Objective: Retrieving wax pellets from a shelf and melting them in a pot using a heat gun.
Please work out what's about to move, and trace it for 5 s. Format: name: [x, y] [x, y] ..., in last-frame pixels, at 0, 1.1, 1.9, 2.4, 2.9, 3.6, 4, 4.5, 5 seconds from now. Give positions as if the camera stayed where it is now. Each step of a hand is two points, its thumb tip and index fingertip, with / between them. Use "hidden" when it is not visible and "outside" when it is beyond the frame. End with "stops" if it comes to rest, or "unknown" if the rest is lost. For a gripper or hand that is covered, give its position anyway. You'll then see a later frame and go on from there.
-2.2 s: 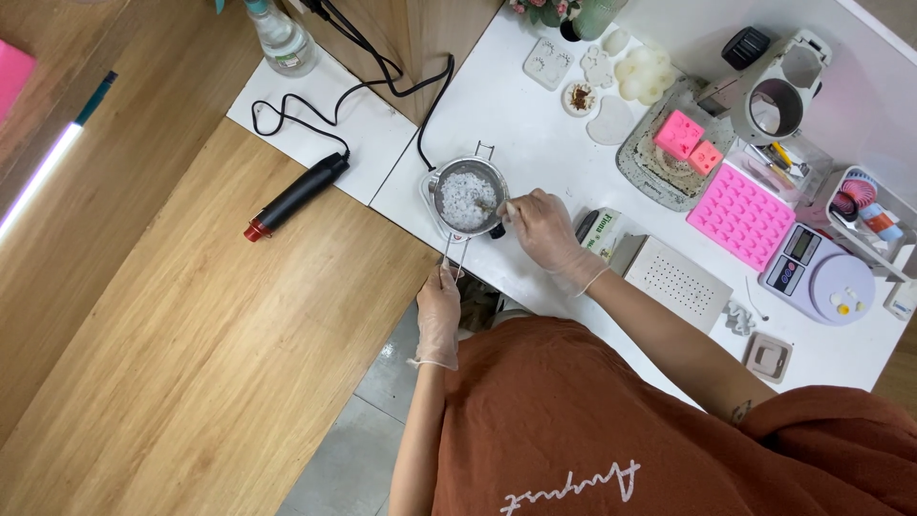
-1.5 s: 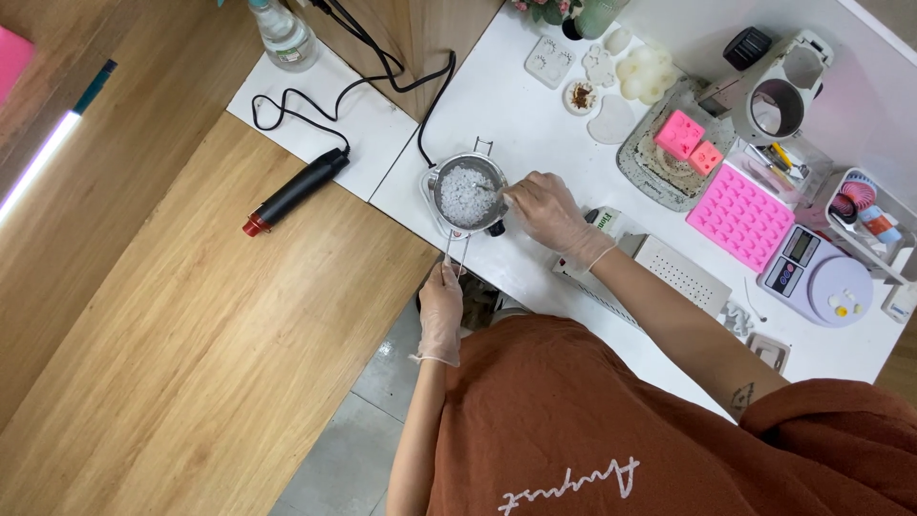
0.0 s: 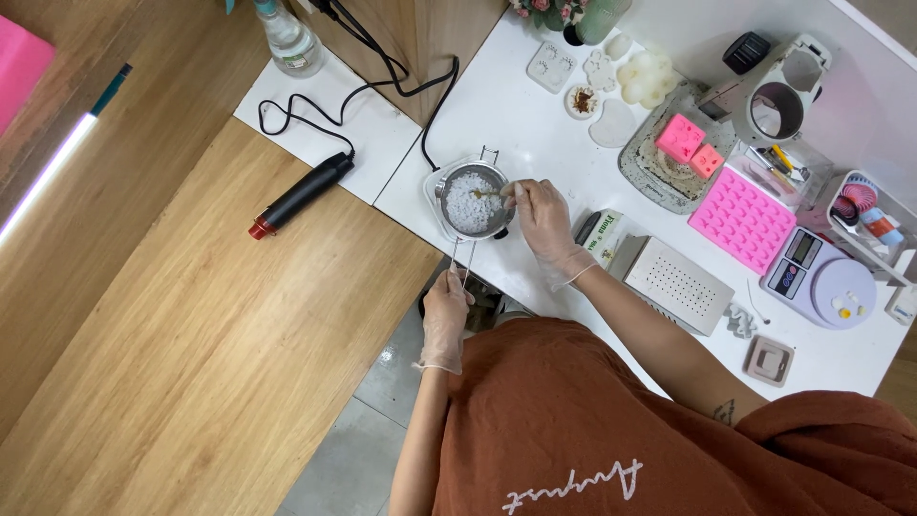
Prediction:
black heat gun with red nozzle: [302, 193] [302, 193] [303, 182] [332, 184] [376, 248] [830, 76] [653, 84] [638, 55] [578, 121]
left hand: [453, 270]/[466, 279] [449, 263]/[454, 269] [305, 218]/[279, 176] [345, 219]/[347, 220] [360, 296]/[404, 296] [484, 259]/[498, 263] [448, 234]/[437, 231] [461, 258]/[440, 247] [462, 250]/[443, 238]
right hand: [514, 188]/[506, 194] [506, 199]/[501, 200] [584, 195]/[590, 183] [587, 225]/[574, 216] [469, 177]/[409, 164] outside/[828, 19] [603, 81]/[617, 40] [615, 43]/[638, 31] [605, 76]/[597, 98]

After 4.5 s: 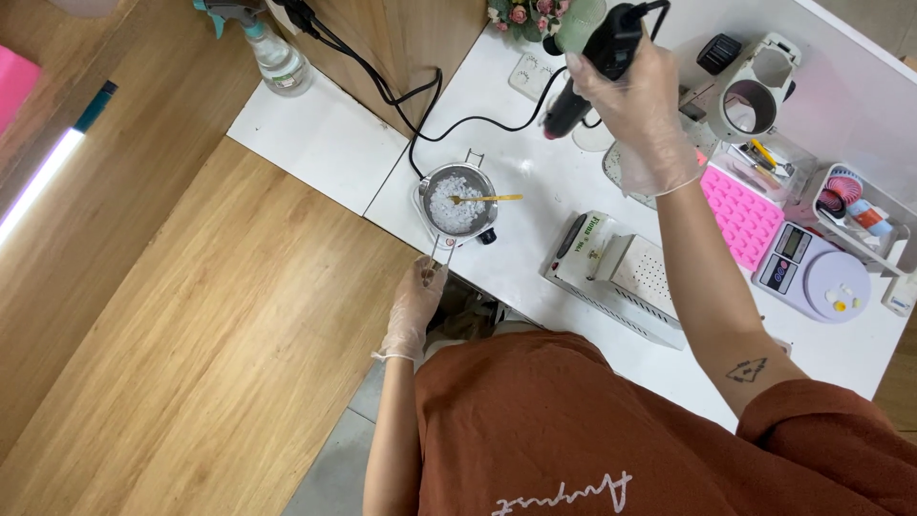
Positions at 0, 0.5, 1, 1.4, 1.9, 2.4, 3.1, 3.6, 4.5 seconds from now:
black heat gun with red nozzle: [595, 72] [546, 134] [583, 94] [639, 16] [534, 144] [517, 175] [511, 187] stops
left hand: [444, 270]/[425, 260] [445, 261]/[427, 251] [478, 176]/[431, 117] [522, 200]/[521, 174] [365, 92]/[346, 88] [425, 236]/[423, 224] [399, 261]/[401, 264] [395, 236]/[400, 231] [394, 198]/[389, 177]
right hand: [576, 62]/[596, 50] [570, 92]/[566, 113] [675, 30]/[625, 72] [725, 15]/[649, 42] [525, 102]/[523, 114] [518, 175]/[530, 158] [531, 175]/[529, 181] [537, 174]/[532, 181] [539, 171]/[529, 176]

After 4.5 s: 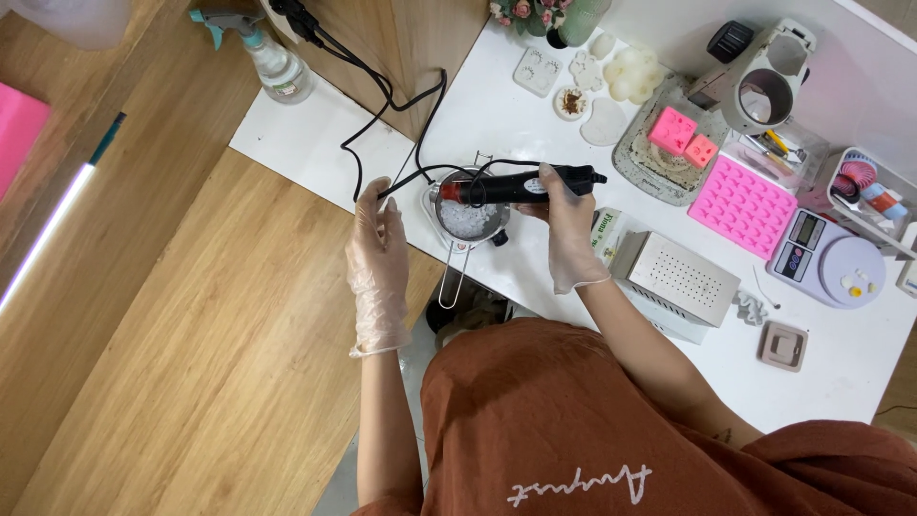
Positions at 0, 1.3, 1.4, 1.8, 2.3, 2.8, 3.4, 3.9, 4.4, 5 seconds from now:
black heat gun with red nozzle: [517, 186] [518, 189] [517, 183] [518, 183] [516, 210] [515, 212] [517, 204] [520, 197] [514, 165] [497, 160]
right hand: [543, 168]/[532, 172] [542, 164]/[534, 173] [543, 161]/[535, 170] [540, 164]/[533, 172] [537, 198]/[531, 200] [535, 202]/[527, 204] [535, 195]/[528, 198] [539, 178]/[536, 186] [533, 132]/[533, 148] [512, 122]/[512, 139]

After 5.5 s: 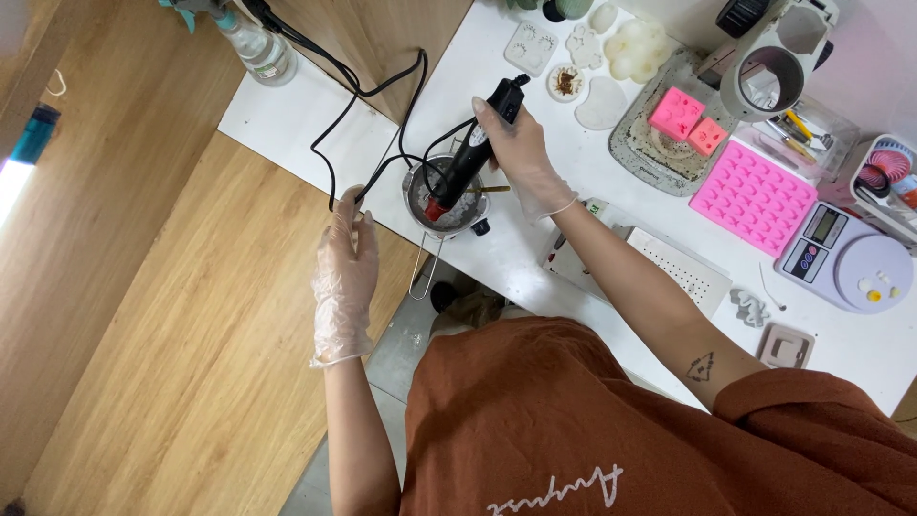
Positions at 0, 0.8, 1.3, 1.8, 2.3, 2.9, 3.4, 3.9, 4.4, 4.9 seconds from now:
black heat gun with red nozzle: [474, 151] [462, 147] [461, 152] [453, 162] [485, 205] [491, 236] [504, 235] [496, 228] [485, 172] [469, 128]
left hand: [366, 217]/[358, 187] [364, 220]/[352, 191] [365, 219]/[354, 191] [363, 217]/[352, 189] [359, 219]/[352, 192] [347, 223]/[340, 191] [347, 217]/[343, 186] [348, 218]/[345, 188] [352, 217]/[347, 187] [347, 211]/[341, 179]
right hand: [476, 102]/[483, 117] [450, 116]/[460, 109] [430, 131]/[457, 127] [422, 154]/[451, 136] [459, 204]/[479, 184] [484, 234]/[507, 220] [501, 230]/[523, 217] [489, 223]/[512, 208] [484, 156]/[496, 151] [451, 80]/[471, 91]

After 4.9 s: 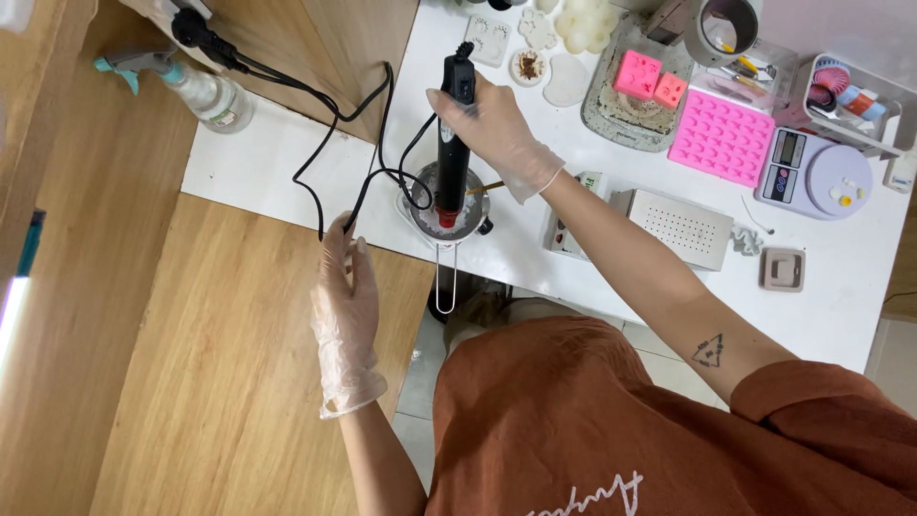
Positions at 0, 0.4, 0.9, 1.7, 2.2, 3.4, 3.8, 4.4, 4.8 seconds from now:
black heat gun with red nozzle: [454, 140] [467, 151] [455, 156] [424, 146] [470, 150] [582, 189] [567, 186] [563, 202] [562, 193]
left hand: [358, 244]/[346, 214] [364, 243]/[353, 217] [366, 246]/[351, 223] [363, 253]/[342, 233] [368, 253]/[350, 227] [451, 167]/[466, 125] [409, 192]/[420, 147] [445, 107]/[423, 83] [455, 133]/[438, 101]
right hand: [431, 99]/[448, 105] [462, 111]/[473, 125] [441, 119]/[456, 129] [394, 125]/[414, 126] [447, 146]/[462, 135] [610, 158]/[610, 165] [595, 162]/[593, 166] [581, 190]/[586, 178] [604, 169]/[593, 178]

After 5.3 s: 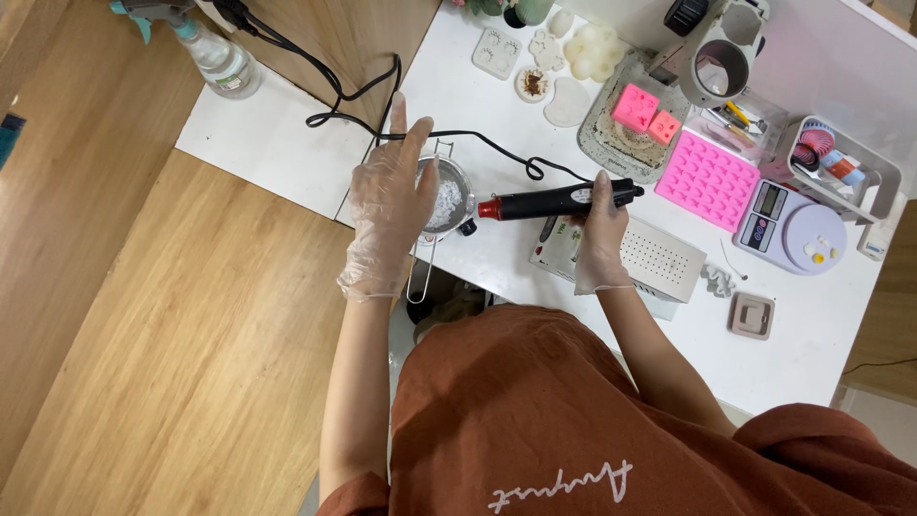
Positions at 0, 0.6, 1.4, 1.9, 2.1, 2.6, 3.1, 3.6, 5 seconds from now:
left hand: [428, 163]/[423, 122] [435, 167]/[430, 125] [440, 175]/[429, 137] stops

